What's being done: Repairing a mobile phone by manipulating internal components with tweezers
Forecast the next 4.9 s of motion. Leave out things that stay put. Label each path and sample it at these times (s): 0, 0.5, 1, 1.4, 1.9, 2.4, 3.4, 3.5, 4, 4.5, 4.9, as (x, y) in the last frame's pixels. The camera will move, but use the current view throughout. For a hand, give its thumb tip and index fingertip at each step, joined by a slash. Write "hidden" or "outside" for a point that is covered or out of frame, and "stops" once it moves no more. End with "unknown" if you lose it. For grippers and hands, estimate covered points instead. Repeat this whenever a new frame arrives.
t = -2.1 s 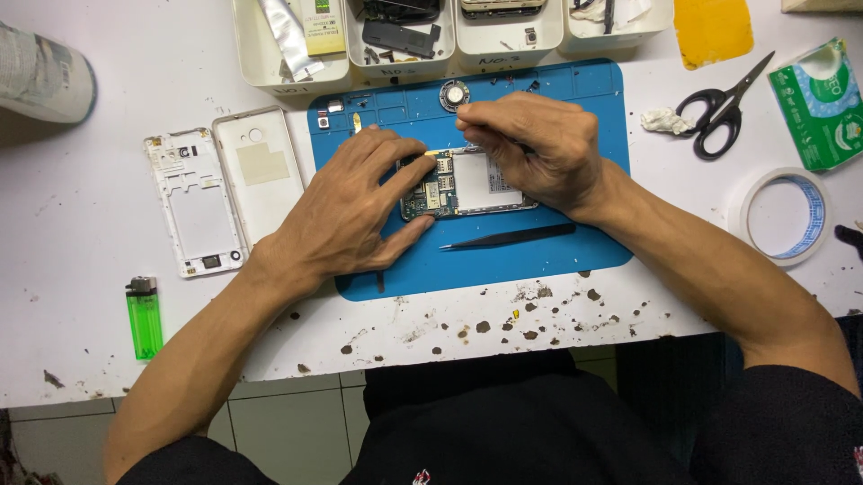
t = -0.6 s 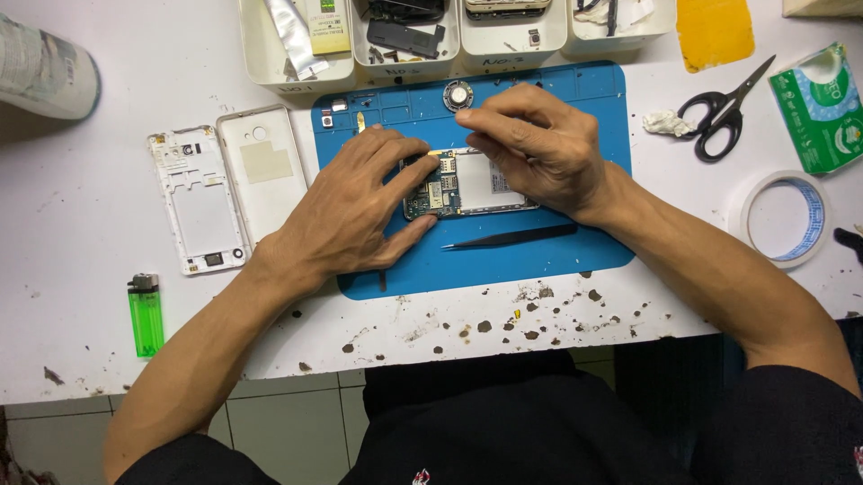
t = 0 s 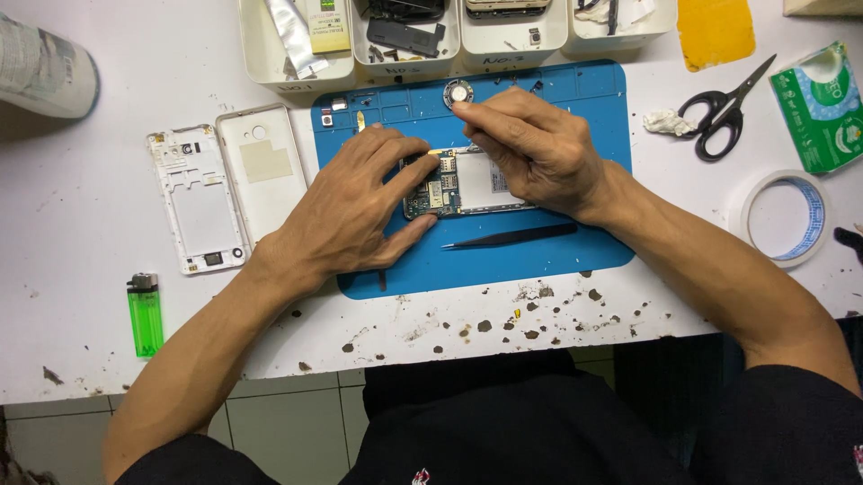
right hand: (476, 134)/(461, 108) (478, 129)/(472, 103) (481, 130)/(469, 101) (479, 131)/(478, 122) (472, 131)/(476, 123) (475, 131)/(471, 119) (476, 135)/(469, 124) (474, 134)/(468, 125) (478, 133)/(466, 121) (476, 136)/(465, 124) (473, 139)/(464, 129)

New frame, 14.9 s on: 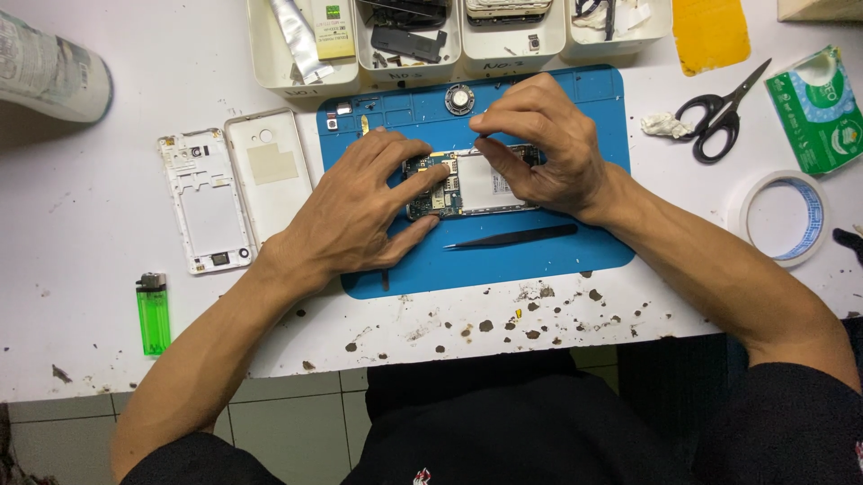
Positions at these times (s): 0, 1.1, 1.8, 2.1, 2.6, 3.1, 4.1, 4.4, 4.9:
small black precision screwdriver: (481, 136) (481, 136) (484, 132) (483, 133) (491, 130) (561, 61) (570, 100) (577, 94) (586, 90)
right hand: (477, 141)/(477, 123) (482, 135)/(476, 123) (480, 136)/(482, 114) (474, 142)/(478, 120) (481, 135)/(487, 118) (551, 68)/(565, 46) (555, 107)/(568, 91) (566, 109)/(561, 91) (575, 102)/(564, 86)

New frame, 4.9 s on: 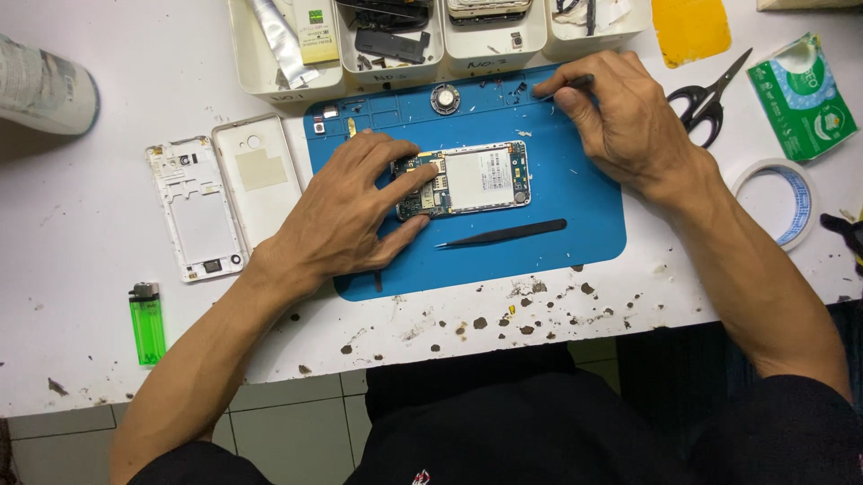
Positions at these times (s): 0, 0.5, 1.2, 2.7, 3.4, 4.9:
small black precision screwdriver: (569, 86) (562, 94) (547, 114) (495, 112) (474, 110) (492, 109)
left hand: (430, 220)/(433, 168) (428, 222)/(431, 165) (427, 220)/(427, 170) (452, 174)/(447, 110) (451, 172)/(446, 111) (444, 162)/(445, 113)
right hand: (558, 99)/(548, 83) (548, 105)/(541, 99) (536, 121)/(530, 113) (512, 127)/(501, 100) (481, 120)/(469, 101) (506, 122)/(500, 99)

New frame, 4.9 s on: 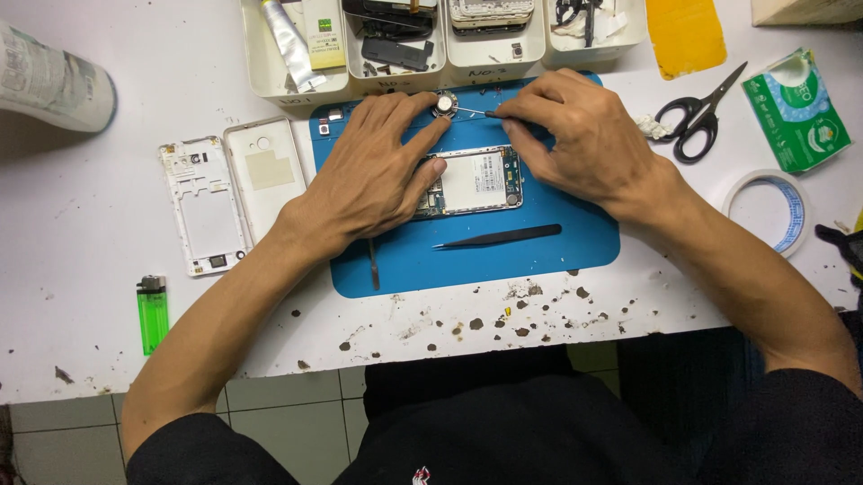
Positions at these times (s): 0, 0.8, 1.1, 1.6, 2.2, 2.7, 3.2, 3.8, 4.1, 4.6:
small black precision screwdriver: (492, 115) (544, 103) (549, 101) (540, 101) (538, 101) (540, 100) (511, 113) (509, 114) (509, 117) (503, 129)
left hand: (444, 164)/(446, 117) (414, 201)/(407, 140) (415, 232)/(396, 149) (414, 224)/(398, 153) (415, 223)/(405, 155) (414, 214)/(413, 167) (415, 222)/(413, 164) stops
right hand: (505, 127)/(500, 105) (529, 116)/(520, 85) (537, 110)/(532, 83) (528, 114)/(525, 86) (530, 114)/(525, 89) (539, 99)/(525, 83) (509, 105)/(503, 100) (511, 105)/(508, 99) (509, 110)/(506, 103) (488, 135)/(496, 127)

